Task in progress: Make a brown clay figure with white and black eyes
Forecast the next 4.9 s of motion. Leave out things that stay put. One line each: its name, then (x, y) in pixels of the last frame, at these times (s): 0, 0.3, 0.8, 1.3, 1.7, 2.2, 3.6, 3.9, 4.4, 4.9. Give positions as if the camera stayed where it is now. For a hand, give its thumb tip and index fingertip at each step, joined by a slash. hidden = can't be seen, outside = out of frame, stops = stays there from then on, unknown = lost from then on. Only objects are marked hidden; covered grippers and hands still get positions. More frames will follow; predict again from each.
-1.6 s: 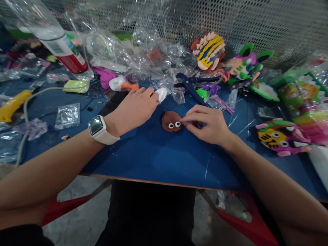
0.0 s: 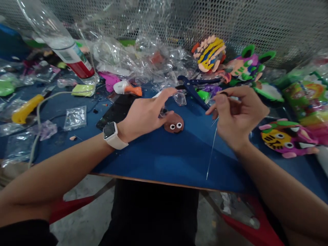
brown clay figure with eyes: (174, 124) (174, 124) (174, 124) (174, 124) (174, 124) (174, 124) (182, 138) (179, 136) stops
black clay in clear wrapper: (163, 112) (157, 105) hidden hidden hidden hidden (142, 103) stops
tiny black clay piece: (223, 94) (187, 112) (183, 114) (185, 113) (184, 112) (187, 109) (189, 111) (186, 114) hidden hidden
left hand: (170, 112)/(174, 94) (162, 100)/(158, 103) (161, 105)/(160, 106) (165, 114)/(167, 112) (162, 112)/(169, 110) (165, 107)/(169, 110) (178, 123)/(180, 126) (174, 115)/(177, 113) (179, 120)/(182, 120) (180, 121)/(183, 120)
right hand: (217, 98)/(212, 100) (190, 114)/(186, 112) (187, 116)/(181, 113) (188, 114)/(183, 113) (188, 113)/(182, 112) (190, 111)/(186, 110) (192, 113)/(187, 110) (189, 114)/(184, 108) (183, 123)/(181, 108) (182, 124)/(183, 111)

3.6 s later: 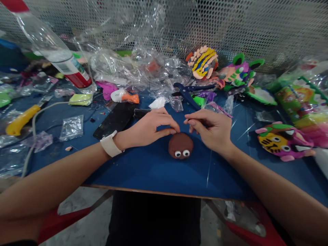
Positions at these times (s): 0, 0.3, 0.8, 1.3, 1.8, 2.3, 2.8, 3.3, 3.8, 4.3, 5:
tiny black clay piece: (186, 119) (183, 122) hidden hidden hidden hidden hidden (178, 124) (177, 126) (178, 126) (175, 130)
left hand: (175, 131)/(178, 133) (171, 123)/(175, 121) (176, 128)/(180, 128) (177, 129)/(180, 127) (176, 130)/(179, 128) (175, 131)/(179, 130) (175, 130)/(179, 130) (176, 126)/(176, 126) (175, 127)/(175, 127) (176, 129)/(176, 127) (173, 126)/(170, 133)
right hand: (189, 120)/(184, 118) (186, 122)/(180, 116) (180, 130)/(178, 116) (179, 132)/(179, 118) (177, 132)/(180, 118) (177, 132)/(178, 120) (177, 132)/(178, 123) (179, 128)/(179, 122) (178, 127)/(176, 127) (178, 128)/(178, 126) (178, 132)/(174, 132)

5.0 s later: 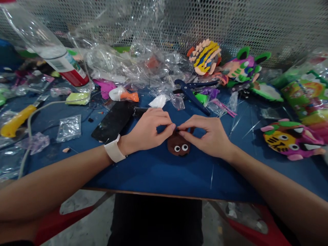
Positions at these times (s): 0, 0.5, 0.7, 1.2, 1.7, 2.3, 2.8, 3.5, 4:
tiny black clay piece: (177, 129) (175, 139) (176, 141) hidden hidden hidden hidden hidden hidden
left hand: (175, 125)/(171, 133) (174, 128)/(169, 135) (173, 135)/(168, 140) (172, 138)/(166, 143) (171, 139)/(166, 143) (170, 140)/(166, 143) (170, 141)/(167, 144) (171, 144)/(169, 147) (171, 145)/(169, 149)
right hand: (180, 132)/(176, 132) (179, 141)/(176, 142) (179, 141)/(176, 143) (179, 143)/(175, 146) (179, 145)/(175, 148) (180, 144)/(176, 149) (182, 146)/(179, 150) stops

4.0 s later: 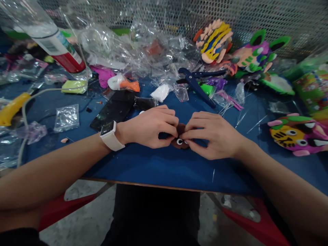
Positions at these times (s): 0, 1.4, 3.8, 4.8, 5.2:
black clay in clear wrapper: (145, 103) (145, 103) (171, 103) (176, 105) (176, 109)
left hand: (173, 137)/(171, 142) (164, 126)/(162, 129) (172, 111)/(185, 85) (176, 115)/(188, 93) (176, 117)/(189, 96)

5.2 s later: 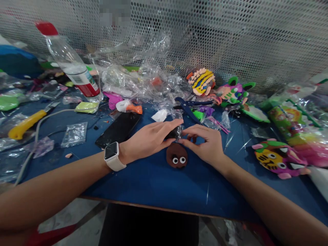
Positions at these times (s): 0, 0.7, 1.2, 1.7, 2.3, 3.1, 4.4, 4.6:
black clay in clear wrapper: (173, 133) (159, 119) (152, 121) (144, 123) (144, 123) (144, 123) (174, 137) (172, 135)
tiny black clay piece: hidden (198, 118) (183, 131) (181, 132) (179, 133) (178, 139) hidden hidden
left hand: (173, 138)/(184, 123) (154, 121)/(159, 116) (170, 132)/(172, 127) (178, 141)/(177, 141) (168, 125)/(172, 122) (175, 141)/(174, 141) (178, 144)/(182, 129) (178, 143)/(183, 127)
right hand: (179, 139)/(180, 136) (200, 118)/(197, 116) (186, 133)/(181, 129) (180, 143)/(176, 141) (181, 133)/(178, 134) (177, 141)/(176, 140) (184, 134)/(181, 134) (182, 139)/(177, 136)

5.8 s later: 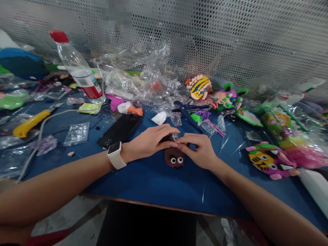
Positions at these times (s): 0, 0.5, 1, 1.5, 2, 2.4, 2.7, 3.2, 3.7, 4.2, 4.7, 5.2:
black clay in clear wrapper: (170, 137) (159, 126) (158, 125) (155, 123) stops
left hand: (177, 146)/(179, 134) (160, 127)/(162, 123) (176, 144)/(181, 133) (176, 143)/(175, 141) (174, 141)/(181, 140) (175, 141)/(178, 139) (175, 141)/(177, 139) (174, 144)/(179, 141) (175, 143)/(174, 144) (170, 139)/(176, 141) (167, 138)/(172, 141) (175, 144)/(178, 142)
right hand: (176, 143)/(173, 145) (182, 139)/(180, 137) (178, 138)/(181, 130) (174, 148)/(176, 135) (178, 138)/(177, 138) (177, 141)/(180, 137) (176, 142)/(179, 127) (174, 145)/(177, 131) (173, 146)/(172, 128) (175, 142)/(174, 136) (176, 140)/(175, 140) (174, 143)/(174, 144)

